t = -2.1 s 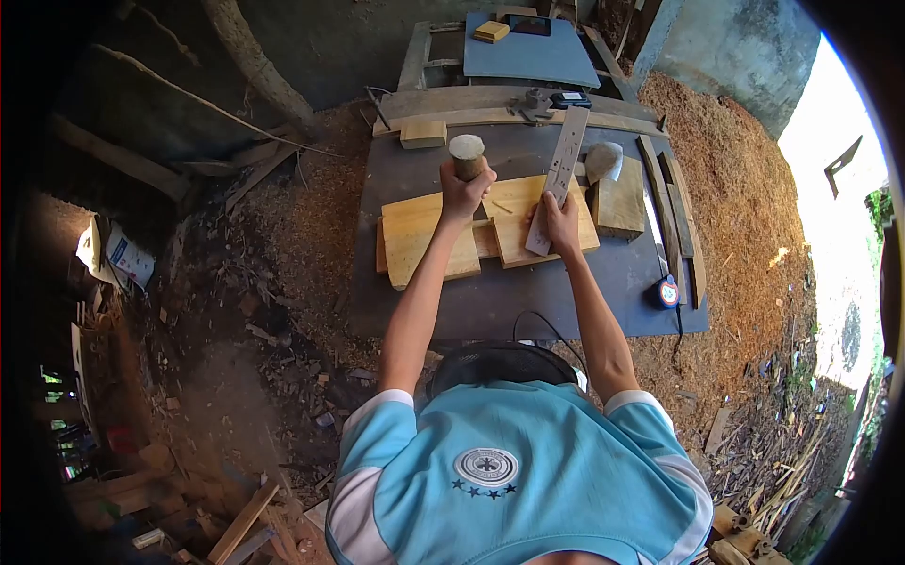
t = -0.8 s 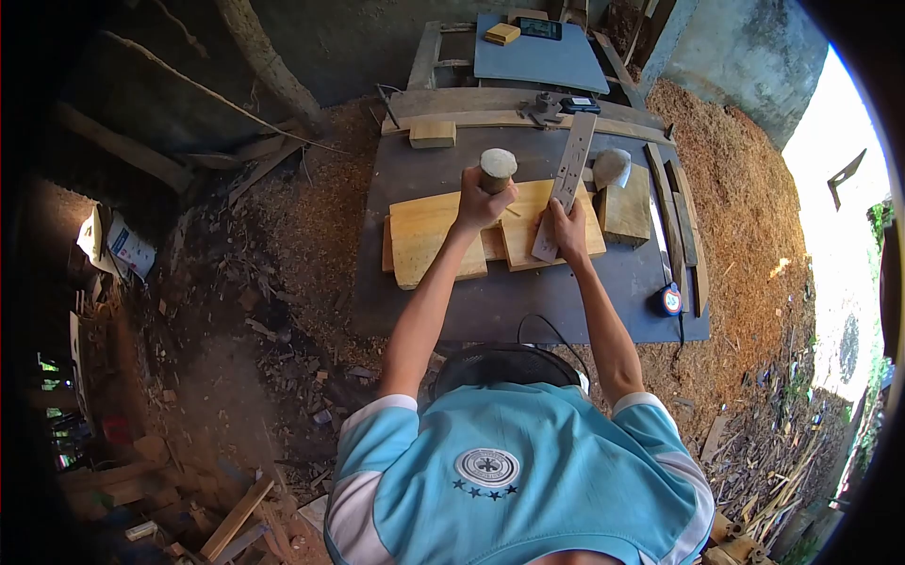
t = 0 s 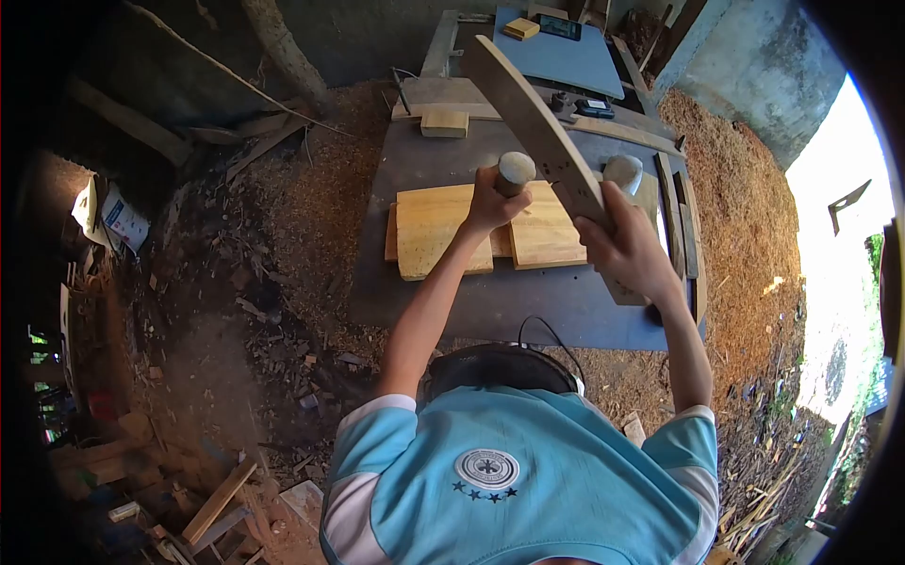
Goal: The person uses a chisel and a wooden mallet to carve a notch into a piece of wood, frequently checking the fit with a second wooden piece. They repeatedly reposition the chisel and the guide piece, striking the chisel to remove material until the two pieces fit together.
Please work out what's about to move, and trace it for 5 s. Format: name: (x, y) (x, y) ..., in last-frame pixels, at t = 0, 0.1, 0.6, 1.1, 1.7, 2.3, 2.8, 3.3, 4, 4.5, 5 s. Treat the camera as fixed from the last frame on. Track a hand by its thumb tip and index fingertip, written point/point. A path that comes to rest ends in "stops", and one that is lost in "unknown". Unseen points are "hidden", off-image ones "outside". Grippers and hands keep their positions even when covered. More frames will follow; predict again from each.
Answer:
flat wooden stick mallet: (561, 162) (608, 121) (580, 132) (588, 145) (699, 86) (808, 131) (793, 100) (700, 75) (820, 108) (597, 116) (820, 114)
right hand: (581, 220)/(590, 205) (615, 191)/(618, 169) (598, 188)/(611, 173) (615, 220)/(632, 208) (678, 145)/(688, 138) (767, 129)/(757, 103) (754, 105)/(752, 94) (679, 129)/(687, 117) (796, 119)/(780, 94) (607, 186)/(621, 182) (828, 95)/(796, 81)

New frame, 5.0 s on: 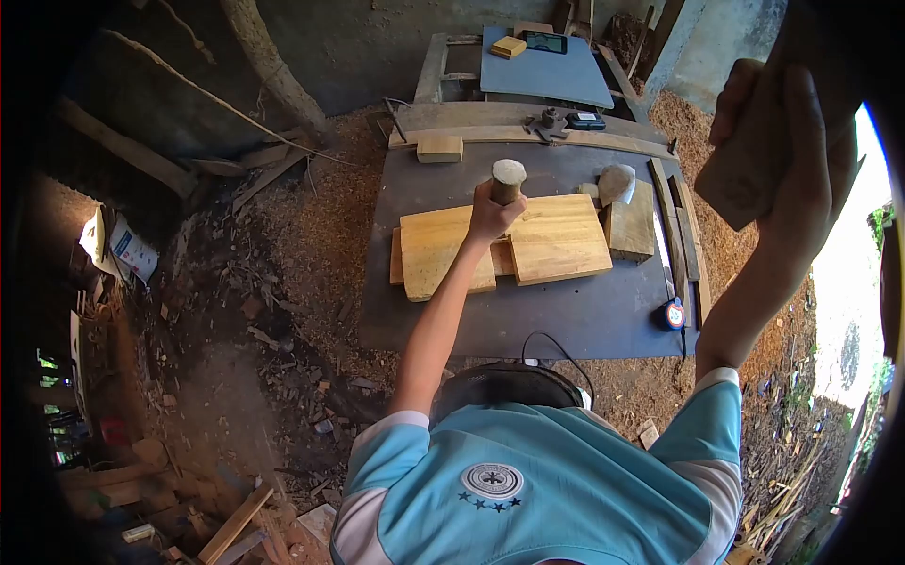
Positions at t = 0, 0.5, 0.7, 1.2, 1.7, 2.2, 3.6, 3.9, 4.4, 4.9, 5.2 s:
flat wooden stick mallet: (785, 99) (763, 89) (775, 79) (641, 83) (676, 96) (569, 100) (558, 166) (696, 108) (707, 113) (768, 161) (582, 188)
right hand: (790, 77)/(758, 69) (755, 110)/(748, 39) (748, 88)/(746, 28) (636, 124)/(645, 43) (652, 138)/(695, 63) (581, 206)/(568, 141) (582, 201)/(581, 140) (655, 147)/(705, 80) (646, 161)/(693, 104) (721, 168)/(752, 120) (593, 238)/(593, 180)

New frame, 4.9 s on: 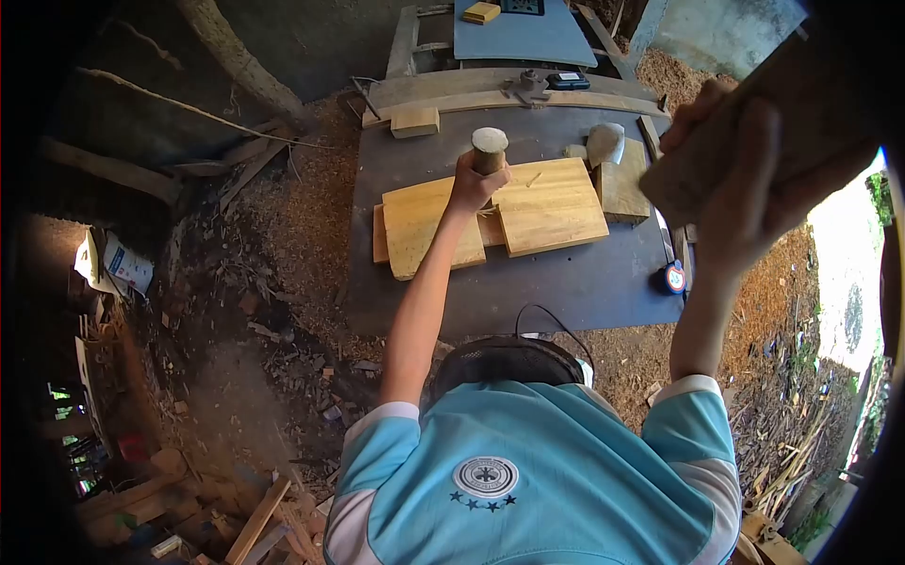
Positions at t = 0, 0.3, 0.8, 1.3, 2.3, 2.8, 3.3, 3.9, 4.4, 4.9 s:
wooden-handled chisel: (485, 165) (482, 165) (481, 165) (495, 249) (452, 205) (494, 167) (449, 176) (512, 168) (504, 179) (493, 162)
flat wooden stick mallet: (778, 113) (560, 151) (512, 148) (528, 146) (529, 149) (527, 152) (533, 168) (538, 184) (537, 173) (540, 173)
left hand: (506, 172)/(501, 167) (504, 176)/(498, 174) (508, 170)/(497, 170) (521, 261)/(512, 254) (474, 201)/(463, 198) (520, 171)/(512, 167) (461, 174)/(453, 159) (548, 175)/(538, 171) (531, 187)/(525, 178) (515, 171)/(510, 162)
right hand: (720, 120)/(753, 64) (577, 206)/(573, 141) (512, 174)/(529, 140) (522, 168)/(545, 143) (522, 170)/(545, 145) (521, 171)/(538, 148) (527, 189)/(543, 162) (530, 189)/(544, 166) (531, 188)/(545, 165) (537, 201)/(548, 176)

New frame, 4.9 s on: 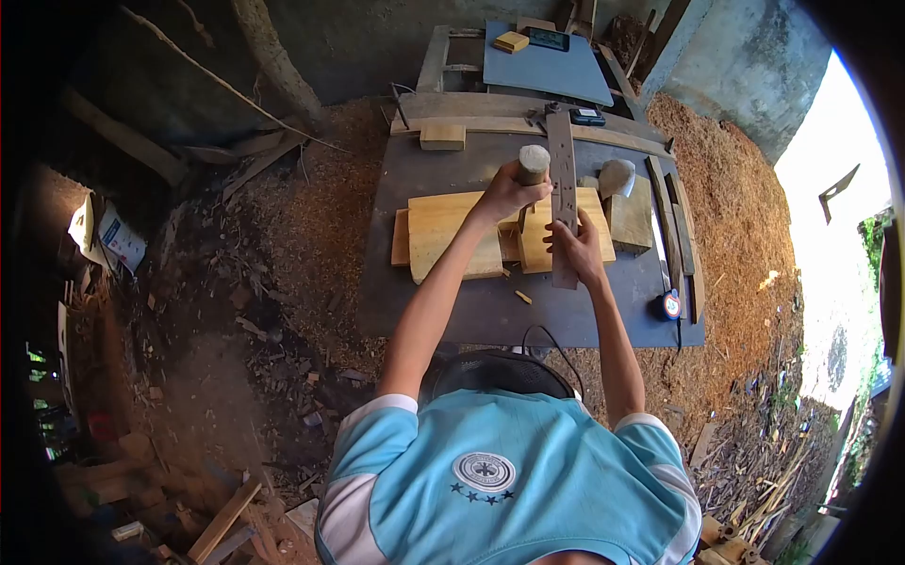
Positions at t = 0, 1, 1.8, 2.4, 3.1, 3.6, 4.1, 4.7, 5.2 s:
wooden-handled chisel: (529, 179) (515, 178) (518, 196) (474, 181) (534, 200) (392, 241) (383, 233) (382, 154) (450, 124)
flat wooden stick mallet: (563, 196) (550, 154) (547, 214) (667, 227) (595, 224) (620, 248) (633, 207) (608, 140) (601, 138)
notched yellow wooden board: (509, 219) (509, 219) (509, 219) (509, 219) (509, 219) (510, 214) (508, 218) (502, 196) (501, 195)
left hand: (548, 190)/(544, 181) (536, 187)/(533, 182) (536, 212)/(536, 197) (483, 185)/(479, 167) (556, 213)/(554, 202) (412, 250)/(411, 230) (399, 236)/(389, 235) (400, 160)/(392, 166) (469, 111)/(457, 106)
right hand: (558, 221)/(568, 201) (557, 213)/(572, 187) (564, 260)/(575, 254) (636, 287)/(646, 276) (581, 294)/(592, 277) (607, 279)/(610, 270) (613, 251)/(616, 240) (602, 176)/(609, 173) (609, 182)/(609, 170)

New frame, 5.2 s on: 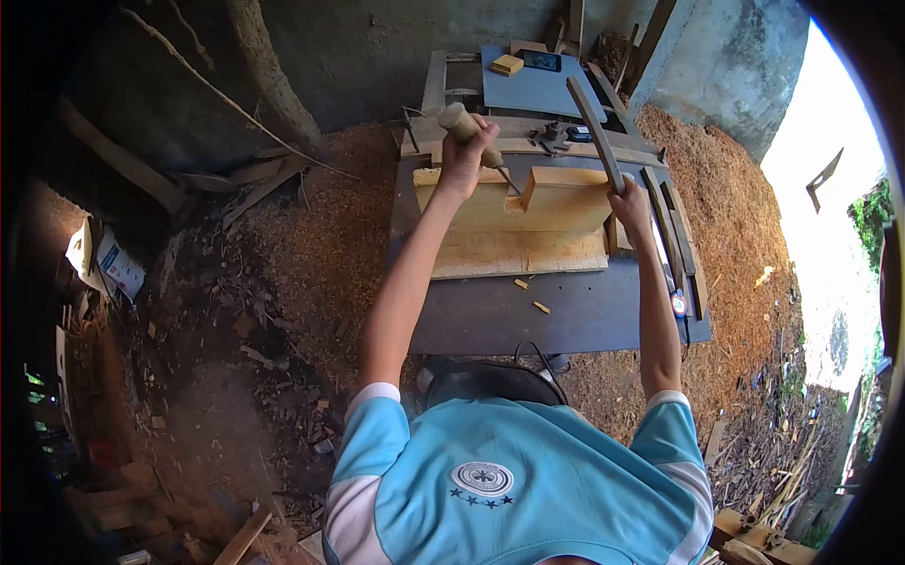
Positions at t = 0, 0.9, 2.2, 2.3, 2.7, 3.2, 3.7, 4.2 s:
wooden-handled chisel: (477, 143) (494, 152) (498, 151) (499, 151) (502, 156) (502, 157) (507, 167) (503, 182)
flat wooden stick mallet: (605, 153) (602, 154) (579, 78) (595, 22) (596, 8) (590, 53) (503, 156) (753, 272)
left hand: (494, 130)/(482, 126) (517, 156)/(506, 146) (520, 152)/(514, 149) (521, 152)/(514, 149) (526, 161)/(521, 153) (526, 164)/(521, 159) (527, 173)/(526, 157) (527, 189)/(517, 181)
right hand: (615, 192)/(614, 182) (613, 196)/(614, 184) (563, 108)/(544, 48) (561, 82)/(556, 22) (567, 66)/(563, 9) (567, 119)/(561, 69) (541, 179)/(514, 124) (694, 321)/(711, 283)

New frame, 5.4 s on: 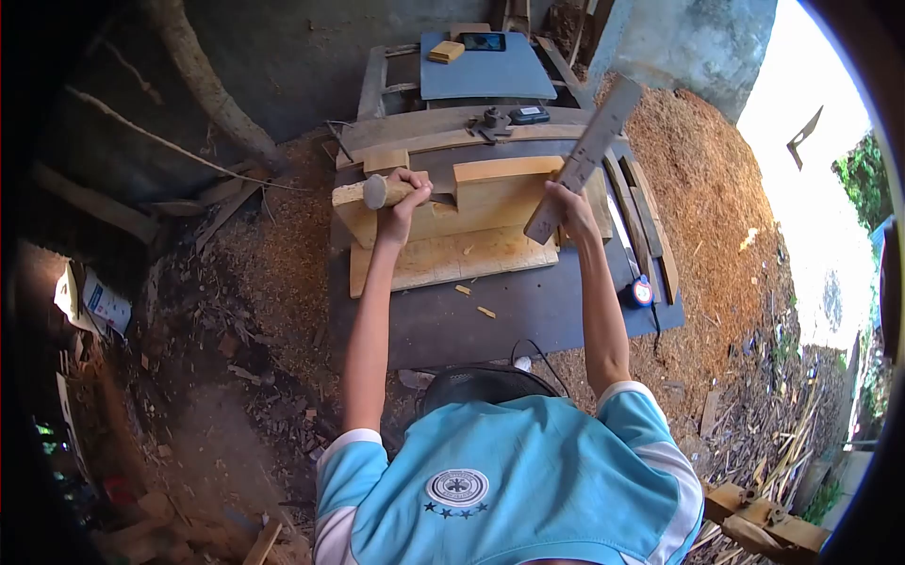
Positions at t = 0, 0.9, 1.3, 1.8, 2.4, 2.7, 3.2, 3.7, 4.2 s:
wooden-handled chisel: (400, 194) (420, 149) (410, 164) (439, 166) (418, 155) (426, 155) (421, 158) (445, 167) (457, 174)
flat wooden stick mallet: (584, 158) (596, 195) (594, 198) (593, 197) (595, 200) (576, 178) (423, 89) (469, 53) (700, 30)
notched yellow wooden board: (448, 216) (450, 233) (453, 231) (459, 232) (453, 232) (453, 231) (434, 235) stops
left hand: (427, 191)/(417, 189) (437, 164)/(423, 143) (433, 152)/(411, 148) (465, 159)/(452, 157) (437, 150)/(430, 154) (445, 152)/(437, 159) (441, 158)/(434, 159) (469, 170)/(458, 164) (476, 190)/(477, 153)
right hand: (549, 184)/(551, 176) (552, 222)/(558, 215) (556, 220)/(561, 215) (553, 225)/(557, 218) (555, 229)/(558, 223) (557, 210)/(566, 206) (423, 127)/(432, 51) (465, 92)/(484, 25) (645, 72)/(648, 55)

